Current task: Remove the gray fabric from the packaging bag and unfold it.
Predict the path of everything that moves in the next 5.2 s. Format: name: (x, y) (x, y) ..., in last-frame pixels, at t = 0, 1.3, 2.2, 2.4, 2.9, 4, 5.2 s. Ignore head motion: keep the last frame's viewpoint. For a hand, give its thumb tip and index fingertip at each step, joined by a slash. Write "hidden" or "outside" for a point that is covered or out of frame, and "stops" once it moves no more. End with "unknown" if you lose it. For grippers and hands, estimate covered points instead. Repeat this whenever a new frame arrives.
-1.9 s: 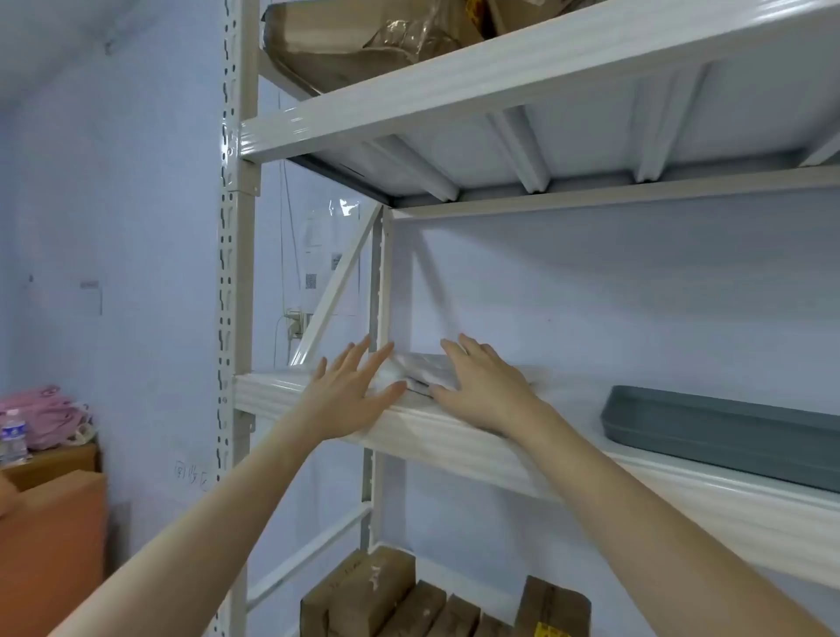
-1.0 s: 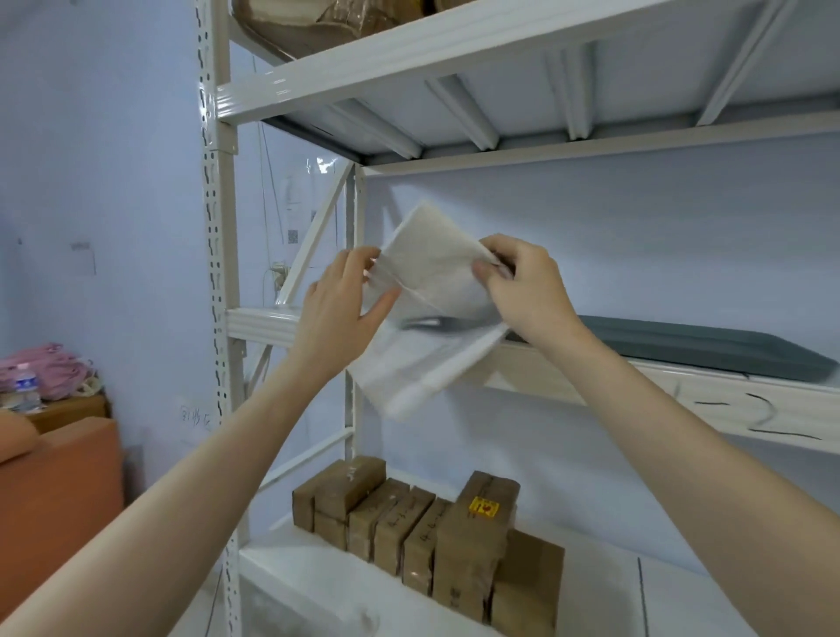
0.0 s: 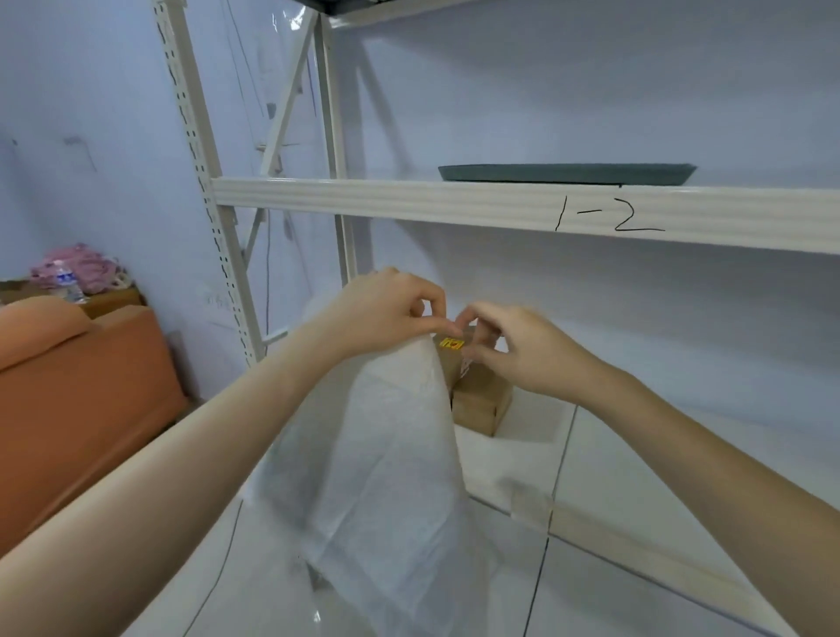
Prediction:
gray fabric with white border: (381, 473) (472, 480) (479, 519) (473, 495) (415, 514) (463, 508) (449, 456)
left hand: (463, 324)/(436, 326) (453, 329)/(445, 317) (431, 388)/(441, 387) (427, 371)/(427, 385) (393, 332)/(398, 358) (448, 380)/(453, 394) (431, 316)/(432, 302)
right hand: (459, 347)/(454, 333) (467, 353)/(482, 363) (495, 347)/(483, 350) (501, 355)/(476, 331) (499, 392)/(522, 312) (465, 371)/(454, 338) (487, 431)/(498, 401)

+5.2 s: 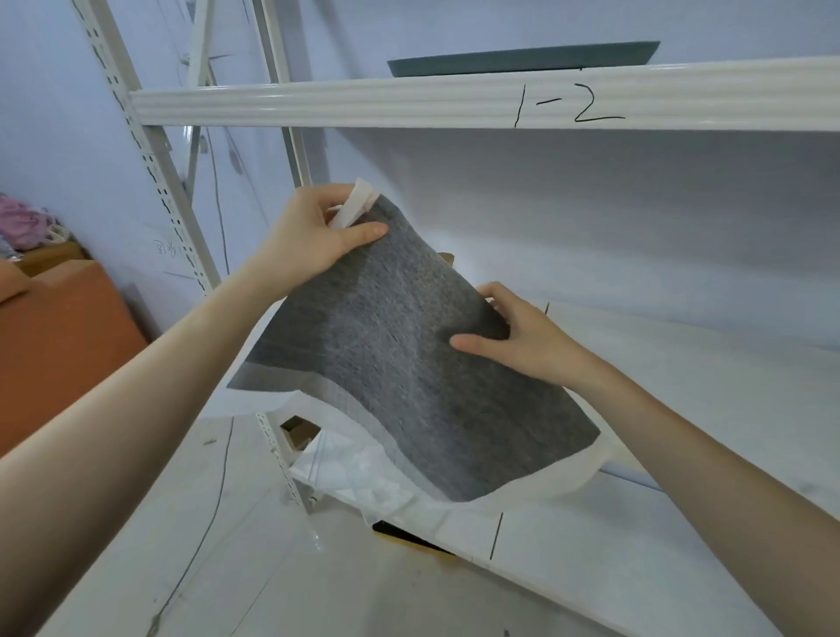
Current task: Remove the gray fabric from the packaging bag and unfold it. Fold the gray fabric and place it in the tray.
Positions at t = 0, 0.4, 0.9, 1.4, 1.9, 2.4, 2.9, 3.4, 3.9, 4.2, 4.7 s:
gray fabric with white border: (413, 361) (443, 373) (489, 378) (536, 395) (489, 364) (462, 377) (477, 339) (460, 214) outside outside (508, 19)
left hand: (386, 223)/(387, 209) (355, 217)/(325, 191) (456, 293)/(456, 284) (457, 280)/(460, 301) (467, 301)/(470, 284) (467, 289)/(451, 308) (420, 301)/(421, 310) (424, 138)/(435, 116) outside outside (466, 44)/(462, 68)
right hand: (450, 335)/(461, 309) (491, 311)/(484, 312) (472, 291)/(453, 299) (520, 279)/(490, 288) (532, 241)/(486, 246) (486, 289)/(480, 275) (553, 263)/(571, 257) (539, 150)/(570, 140) outside outside (576, 45)/(574, 62)

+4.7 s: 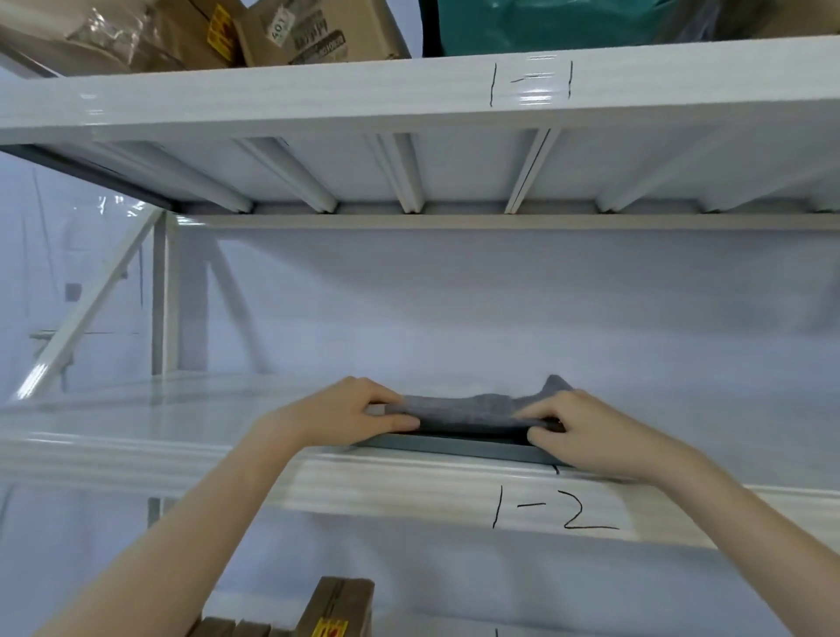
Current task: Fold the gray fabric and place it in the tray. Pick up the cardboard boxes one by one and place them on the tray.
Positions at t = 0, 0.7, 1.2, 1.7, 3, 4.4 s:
gray fabric with white border: (470, 411) (480, 418) (499, 426) stops
plain taped cardboard box: outside outside outside outside outside (341, 621)
left hand: (421, 421)/(409, 429) (426, 407)/(427, 418) (343, 433)/(349, 371) (98, 625)/(112, 525) outside (304, 586)/(308, 571)
right hand: (536, 430)/(530, 437) (517, 426)/(512, 401) (366, 450)/(370, 373) outside/(161, 557) outside outside/(385, 615)

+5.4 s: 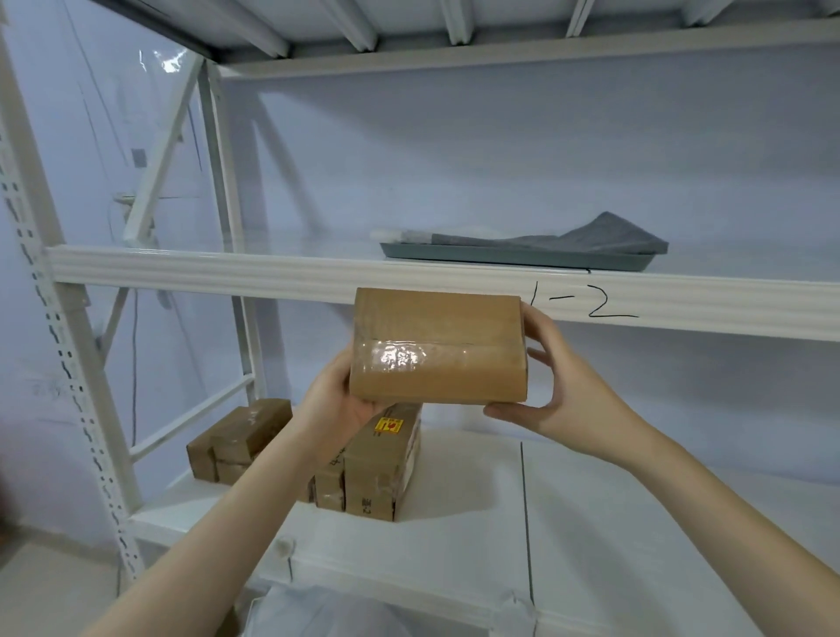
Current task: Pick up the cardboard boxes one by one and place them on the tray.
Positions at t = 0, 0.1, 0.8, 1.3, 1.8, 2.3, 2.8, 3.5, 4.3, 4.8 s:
plain taped cardboard box: (440, 347) (444, 347) (439, 349) (477, 229) (520, 158) (513, 221) (504, 217) stops
yellow-sticker box and slim box pair: (371, 466) (371, 466) (371, 466) (371, 466) (371, 466) (371, 466) (371, 466) (371, 466) (371, 466) (382, 451)
left hand: (374, 354)/(393, 341) (377, 351)/(400, 339) (356, 327)/(393, 320) (380, 223)/(390, 222) (447, 134)/(474, 152) (461, 152)/(481, 183) (435, 159)/(432, 140) (262, 371)/(251, 336) (351, 450)/(339, 442) (371, 439)/(348, 437)
right hand: (482, 409)/(499, 299) (487, 413)/(503, 302) (523, 308)/(468, 364) (557, 248)/(542, 210) (568, 169)/(584, 111) (566, 167)/(563, 200) (508, 137)/(496, 115) (323, 384)/(314, 348) (374, 455)/(405, 426) (377, 444)/(409, 418)

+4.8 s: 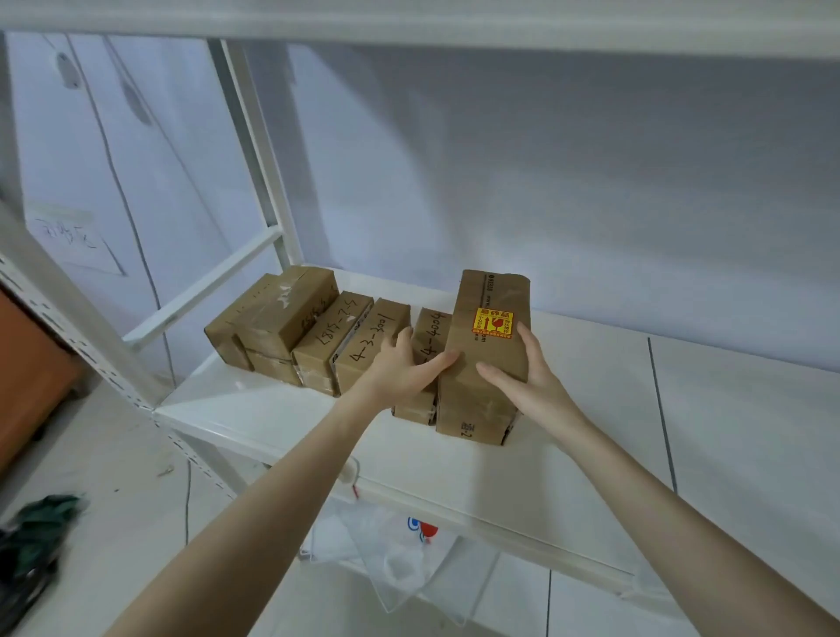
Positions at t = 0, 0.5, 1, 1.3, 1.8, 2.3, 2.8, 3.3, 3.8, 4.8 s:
yellow-sticker box and slim box pair: (470, 357) (559, 360) (788, 391) outside outside outside outside stops
pair of slim numbered cardboard boxes: (352, 341) (352, 341) (352, 341) (352, 341) (352, 341) (352, 341) (352, 341) (352, 341) (352, 341) (376, 350)
left hand: (463, 350)/(420, 335) (570, 368)/(507, 322) outside/(756, 349) outside outside outside outside outside/(796, 326) (434, 371)/(383, 328) (364, 351)/(339, 337)
right hand: (475, 360)/(516, 317) (593, 381)/(628, 318) outside outside outside outside outside outside (517, 409)/(526, 312) (372, 375)/(396, 329)

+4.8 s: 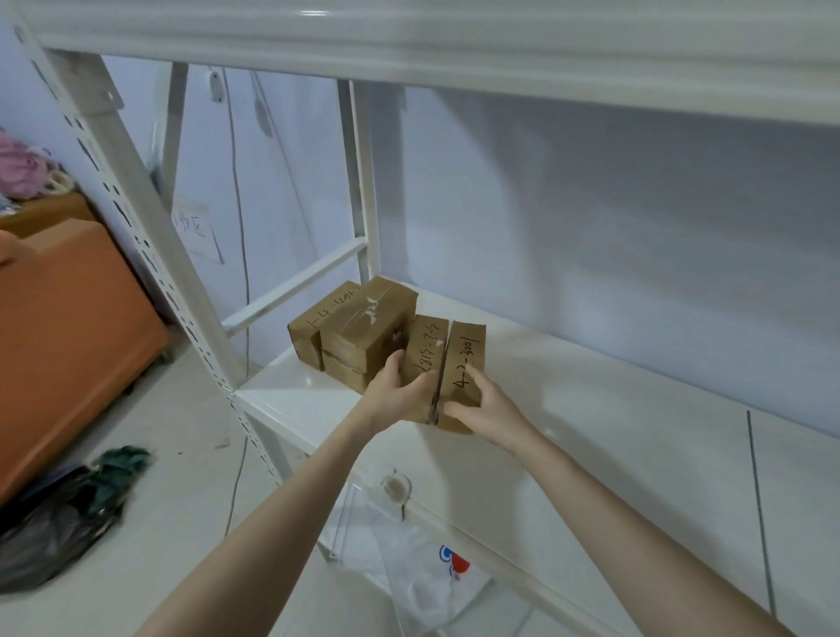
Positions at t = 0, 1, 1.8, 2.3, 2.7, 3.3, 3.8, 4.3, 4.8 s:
pair of slim numbered cardboard boxes: (442, 372) outside outside outside outside hidden hidden hidden hidden
left hand: (434, 373)/(411, 354) outside/(799, 432) outside outside outside (706, 432)/(625, 348) (331, 359)/(292, 319) (315, 316)/(290, 304) (316, 306)/(310, 318)
right hand: (439, 398)/(468, 356) outside outside outside outside outside/(835, 357) (396, 377)/(412, 292) (350, 327)/(415, 296) (338, 312)/(398, 319)

